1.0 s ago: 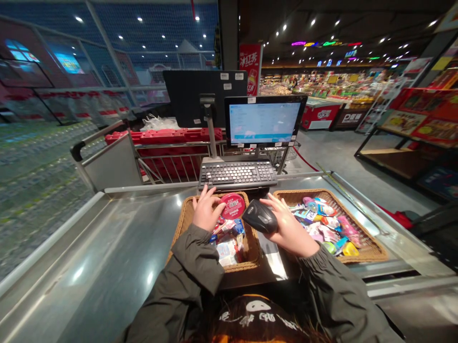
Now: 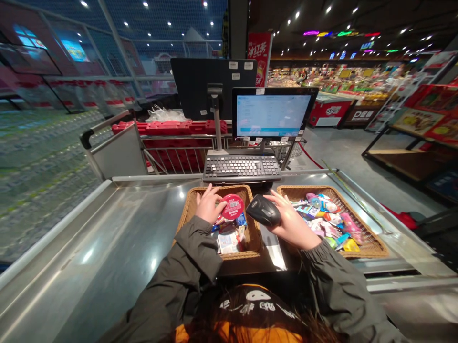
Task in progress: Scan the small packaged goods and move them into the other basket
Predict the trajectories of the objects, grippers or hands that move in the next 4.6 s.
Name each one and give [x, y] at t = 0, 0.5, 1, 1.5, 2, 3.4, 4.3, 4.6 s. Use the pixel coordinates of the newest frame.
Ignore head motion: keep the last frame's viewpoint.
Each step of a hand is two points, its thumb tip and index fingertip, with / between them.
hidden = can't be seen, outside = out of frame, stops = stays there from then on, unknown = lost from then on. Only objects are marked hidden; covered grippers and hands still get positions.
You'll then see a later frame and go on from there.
black barcode scanner: [263, 212] [267, 213] [299, 211] [342, 214] [377, 220] [358, 210] [294, 213] [291, 214]
round red candy tin: [231, 207] [226, 242] [237, 242] stops
pale pink candy box: hidden hidden hidden hidden hidden [296, 191] [251, 195] [249, 195]
left hand: [225, 203]/[224, 206] [224, 234]/[222, 234] [241, 224]/[241, 221] [288, 213]/[287, 209] [314, 236]/[315, 228] [287, 191]/[282, 192] [242, 197]/[239, 201] [239, 197]/[236, 200]
right hand: [269, 224]/[261, 208] [271, 226]/[264, 206] [302, 224]/[296, 204] [340, 226]/[342, 202] [373, 231]/[378, 209] [353, 221]/[356, 197] [299, 224]/[290, 204] [296, 225]/[287, 205]

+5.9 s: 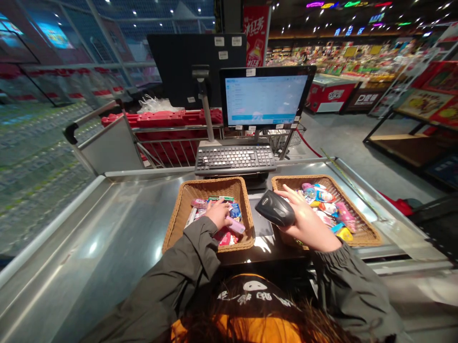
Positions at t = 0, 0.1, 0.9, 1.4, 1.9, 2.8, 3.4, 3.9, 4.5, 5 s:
black barcode scanner: [275, 209] [275, 209] [326, 206] [359, 206] [350, 203] [316, 201] [273, 209] [260, 211] stops
white and blue candy stick pack: hidden hidden hidden hidden [297, 196] [268, 177] [231, 185] [221, 186] [221, 195] [221, 208]
left hand: [230, 223]/[230, 222] [231, 225]/[231, 223] [260, 207]/[259, 208] [296, 201]/[293, 204] [298, 205]/[297, 205] [255, 181]/[254, 187] [218, 190]/[218, 197] [208, 192]/[209, 198] [209, 198]/[208, 205] [211, 208]/[212, 211]
right hand: [282, 221]/[272, 202] [282, 222]/[272, 201] [325, 220]/[324, 197] [354, 217]/[358, 194] [347, 214]/[349, 193] [318, 213]/[315, 189] [279, 221]/[269, 202] [267, 222]/[256, 204] stops

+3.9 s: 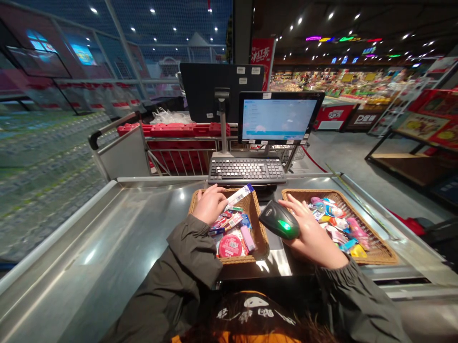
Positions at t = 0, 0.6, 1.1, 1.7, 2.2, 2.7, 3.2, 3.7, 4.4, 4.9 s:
black barcode scanner: [279, 221] [279, 221] [277, 223] [280, 225] [313, 221] [366, 218] [378, 218] [380, 217] [350, 212] [298, 213]
white and blue candy stick pack: [238, 195] [237, 204] [234, 217] [233, 217] [233, 217] [233, 217] [233, 217] [233, 217] hidden hidden
dark blue and white candy stick pack: hidden hidden hidden hidden hidden hidden [321, 204] [320, 203] [296, 185] [266, 190]
left hand: [227, 201]/[227, 206] [226, 207]/[225, 213] [225, 217]/[226, 220] [225, 219]/[227, 218] [246, 213]/[246, 213] [301, 219]/[299, 217] [327, 221]/[318, 212] [323, 207]/[323, 207] [284, 179]/[283, 184] [254, 187]/[256, 192]
right hand: [285, 233]/[275, 213] [287, 235]/[276, 216] [283, 236]/[273, 216] [288, 237]/[278, 218] [320, 234]/[311, 214] [365, 229]/[367, 207] [375, 227]/[378, 209] [376, 226]/[379, 208] [351, 222]/[347, 201] [305, 222]/[296, 205]

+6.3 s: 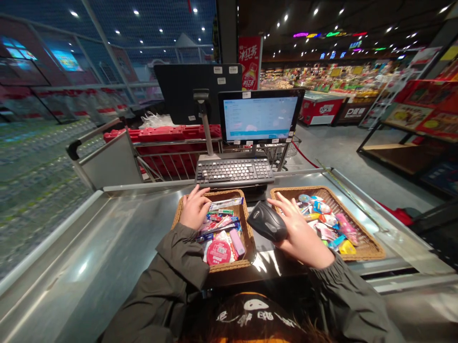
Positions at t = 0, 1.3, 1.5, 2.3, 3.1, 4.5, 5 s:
black barcode scanner: [267, 222] [319, 212] [347, 212] [367, 216] [351, 217] [335, 223] [328, 229]
small pink and blue candy bottle: hidden hidden hidden [309, 195] [302, 199] [290, 206] [285, 193]
left hand: [208, 202]/[211, 207] [270, 214]/[270, 210] [293, 205]/[293, 198] [310, 197]/[310, 194] [301, 205]/[302, 199] [278, 208]/[283, 199] [272, 196]/[278, 186]
right hand: [276, 233]/[266, 216] [322, 224]/[317, 203] [345, 224]/[348, 200] [365, 225]/[367, 205] [348, 228]/[353, 204] [341, 236]/[334, 215] [336, 240]/[324, 218]

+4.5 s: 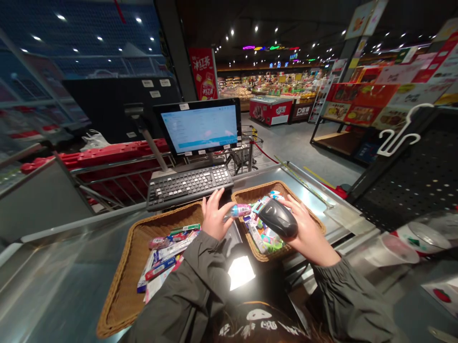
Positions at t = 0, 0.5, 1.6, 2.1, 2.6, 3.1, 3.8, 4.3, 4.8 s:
black barcode scanner: [276, 218] [268, 226] [229, 238] [204, 246] [185, 255] [183, 254] [214, 235] [258, 215] [280, 207]
small pink and blue candy bottle: [242, 210] [232, 200] [189, 220] [160, 239] [153, 268] [155, 289] hidden hidden hidden
left hand: [232, 214]/[235, 205] [221, 205]/[224, 194] [178, 229]/[180, 216] [151, 249]/[150, 237] [148, 278]/[149, 262] [143, 299]/[152, 277] [152, 275]/[162, 262] [209, 247]/[214, 238] [248, 220]/[255, 218]
right hand: [282, 229]/[275, 211] [275, 235]/[264, 217] [237, 246]/[222, 229] [211, 256]/[198, 239] [192, 266]/[179, 249] [190, 266]/[179, 249] [220, 247]/[209, 231] [262, 227]/[255, 206] [283, 219]/[276, 199]

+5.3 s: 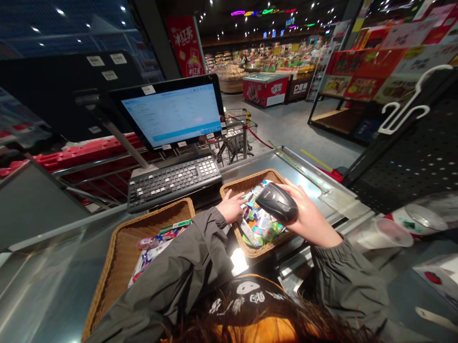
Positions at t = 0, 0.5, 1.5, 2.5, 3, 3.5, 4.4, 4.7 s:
black barcode scanner: [277, 204] [280, 204] [248, 212] [227, 224] [193, 239] [176, 251] [201, 236] [234, 220]
long white candy stick pack: [247, 200] [248, 201] [204, 193] [142, 222] [80, 262] [102, 270] stops
left hand: [242, 215]/[242, 218] [239, 198]/[240, 203] [203, 194]/[208, 197] [170, 212]/[179, 214] [128, 242]/[140, 244] [131, 251]/[141, 253] [156, 239]/[162, 229] [192, 229]/[195, 219]
right hand: [279, 216]/[273, 189] [282, 216]/[276, 193] [255, 221]/[247, 202] [235, 233]/[224, 218] [203, 248]/[191, 234] [186, 260]/[171, 242] [208, 247]/[196, 228] [239, 233]/[231, 212]

